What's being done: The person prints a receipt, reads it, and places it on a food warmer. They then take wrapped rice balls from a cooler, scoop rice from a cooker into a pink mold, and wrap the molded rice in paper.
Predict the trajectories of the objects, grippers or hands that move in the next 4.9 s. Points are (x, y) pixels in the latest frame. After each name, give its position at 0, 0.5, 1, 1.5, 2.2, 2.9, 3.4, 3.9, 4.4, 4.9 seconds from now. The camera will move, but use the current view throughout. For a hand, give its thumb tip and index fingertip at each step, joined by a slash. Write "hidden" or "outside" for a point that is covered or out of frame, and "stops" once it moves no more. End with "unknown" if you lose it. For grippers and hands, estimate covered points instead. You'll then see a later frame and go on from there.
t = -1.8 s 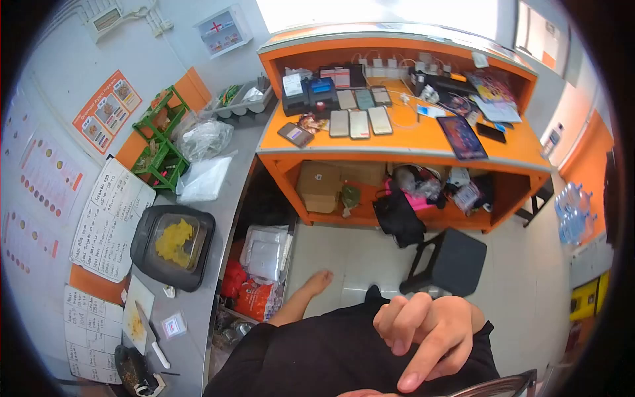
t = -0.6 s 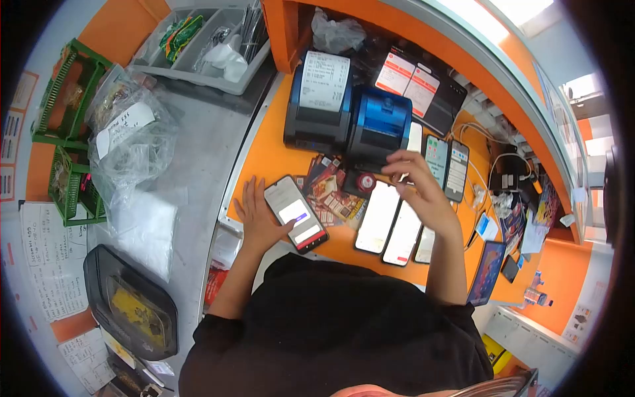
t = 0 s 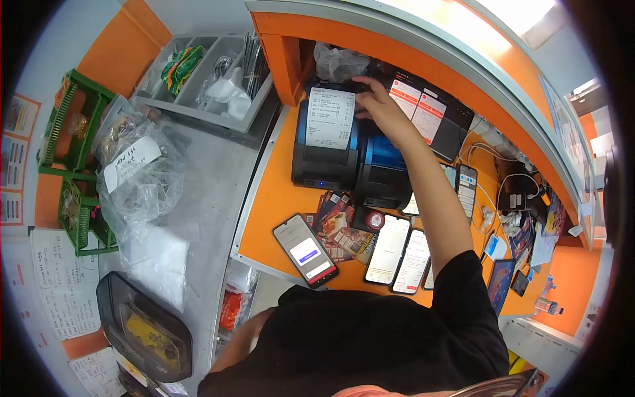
printed paper receipt: (330, 118) (329, 117) (329, 121) (323, 120) (399, 218) (175, 235) (230, 242) (283, 253) (288, 245) (296, 229)
left hand: (280, 317)/(281, 312) (286, 229)/(267, 187) (308, 256)/(287, 211) (318, 174)/(297, 136) (345, 216)/(340, 171) (146, 240)/(150, 207) (210, 247)/(221, 212) (224, 222)/(247, 179) (269, 227)/(287, 189) (302, 250)/(326, 210)
right hand: (358, 97)/(353, 81) (357, 94)/(351, 75) (355, 99)/(349, 80) (333, 117)/(325, 84) (420, 224)/(434, 187) (325, 274)/(319, 253) (306, 291)/(303, 249) (317, 284)/(312, 273) (320, 274)/(313, 263) (328, 263)/(316, 264)

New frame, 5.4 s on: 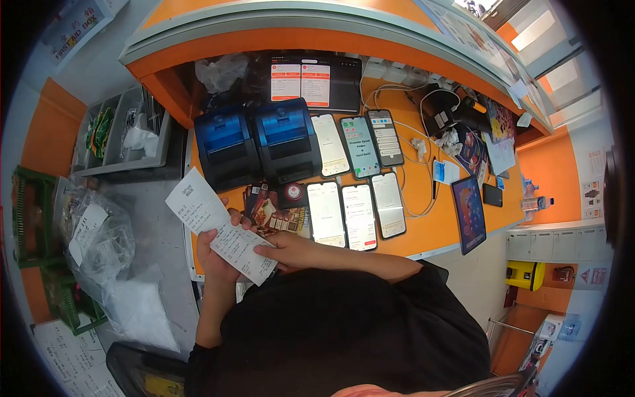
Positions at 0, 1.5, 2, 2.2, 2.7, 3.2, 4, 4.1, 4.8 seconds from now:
printed paper receipt: (220, 227) (276, 307) (262, 350) outside outside outside outside outside hidden
left hand: (213, 233)/(226, 198) (253, 319)/(224, 270) outside/(259, 385) outside outside outside outside outside outside
right hand: (254, 249)/(265, 264) (309, 301)/(308, 297) (286, 347)/(276, 337) outside outside outside outside outside unknown

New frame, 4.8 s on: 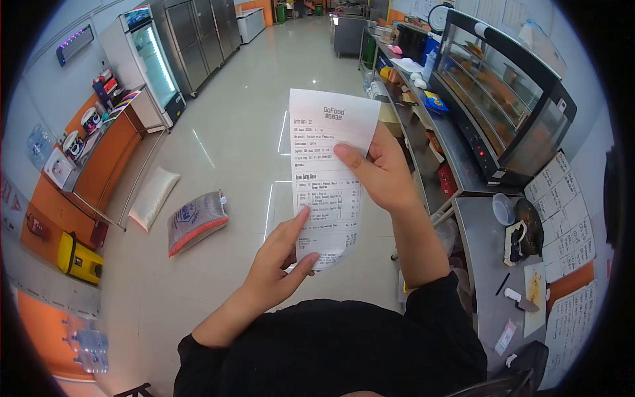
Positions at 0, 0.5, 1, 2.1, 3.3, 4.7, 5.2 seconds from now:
printed paper receipt: (329, 179) (235, 190) (182, 211) (252, 171) (493, 135) (548, 91) (550, 86)
left hand: (316, 259)/(305, 205) (246, 266)/(235, 226) (211, 276)/(190, 240) (251, 226)/(231, 184) (468, 150)/(475, 137) (531, 98)/(533, 89) (466, 127)/(471, 118)
right hand: (337, 145)/(333, 120) (229, 158)/(225, 132) (172, 184)/(165, 161) (255, 146)/(256, 126) (503, 130)/(509, 123) (565, 87)/(566, 78) (555, 76)/(560, 72)

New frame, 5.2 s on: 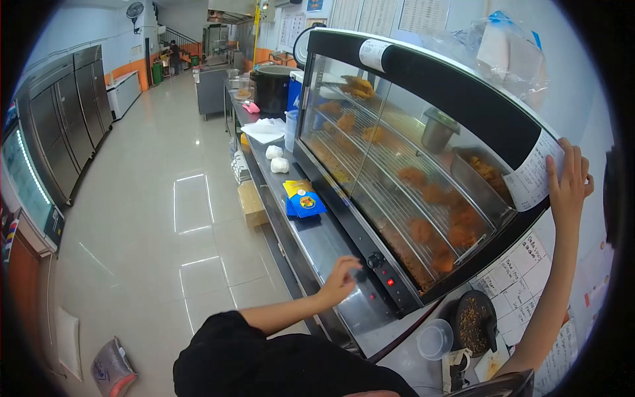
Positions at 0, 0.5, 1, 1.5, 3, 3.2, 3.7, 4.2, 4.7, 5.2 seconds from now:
printed paper receipt: (534, 174) (549, 175) (493, 158) hidden hidden hidden hidden hidden hidden hidden
white wrapped rice ball: hidden hidden hidden hidden (272, 126) (273, 117) (275, 64) (344, 107) (339, 119) (340, 122)
white wrapped rice ball: (280, 166) (280, 166) (280, 166) (280, 166) (271, 116) (269, 112) (274, 123) (277, 128) stops
left hand: (352, 282)/(360, 267) (191, 323)/(182, 314) (191, 315)/(190, 315) (182, 257)/(182, 258) (269, 120)/(277, 120) (271, 108)/(279, 114) (272, 64)/(285, 64) (338, 103)/(347, 101) (335, 115)/(341, 111) (339, 112)/(342, 117)
right hand: (556, 157)/(563, 144) (569, 157)/(569, 147) (467, 216)/(472, 210) (285, 163)/(293, 158) (276, 108)/(281, 126) (269, 106)/(275, 122) (271, 121)/(279, 130) (272, 125)/(276, 137) unknown

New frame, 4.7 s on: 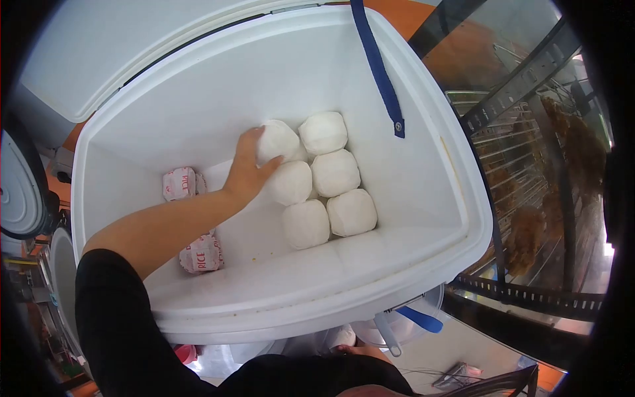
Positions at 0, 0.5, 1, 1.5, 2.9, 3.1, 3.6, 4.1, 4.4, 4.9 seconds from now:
white wrapped rice ball: (277, 143) (290, 144) (290, 143) (289, 142) (289, 142) (289, 142) (289, 142) (289, 142) hidden hidden
white wrapped rice ball: (334, 338) (331, 338) (309, 376) (412, 163) (328, 129) (328, 129) (328, 129) hidden hidden hidden
white wrapped rice ball: (396, 325) (396, 325) (396, 325) (396, 325) (542, 338) (390, 120) (342, 161) (310, 191) hidden hidden
left hand: (280, 156)/(261, 127) (285, 140)/(269, 131) (325, 67)/(356, 43) (440, 306)/(436, 102) unknown

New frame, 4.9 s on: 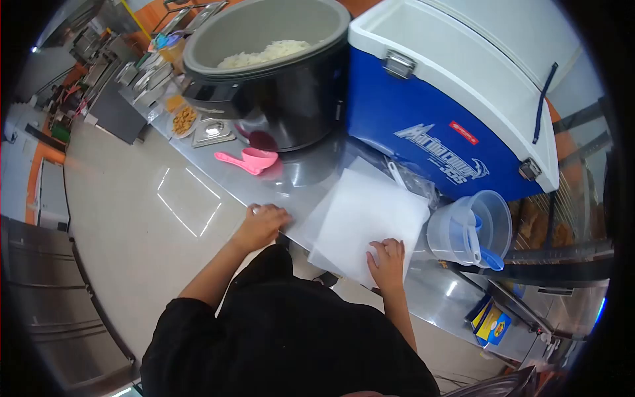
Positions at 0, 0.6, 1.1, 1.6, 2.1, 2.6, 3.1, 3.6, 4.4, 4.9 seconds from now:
pink rice mold scoop: (255, 160) (276, 177) (322, 67) (310, 47) (291, 70) (273, 72) (232, 73) (222, 65) (226, 70) (221, 58)
left hand: (273, 232)/(288, 217) (248, 193)/(256, 180) (184, 140)/(174, 134) (184, 110)/(184, 108) (187, 114)/(186, 114) (208, 106)/(208, 102) (210, 104)/(209, 99) (213, 106)/(209, 100) (208, 116)/(197, 108) (211, 118)/(200, 111)
right hand: (370, 258)/(374, 243) (277, 208)/(278, 198) (267, 80)/(343, 48) (307, 32)/(307, 26) (293, 54)/(294, 52) (277, 60)/(281, 58) (235, 66)/(244, 66) (226, 59)/(234, 60) (225, 65)/(235, 63) (217, 52)/(229, 56)

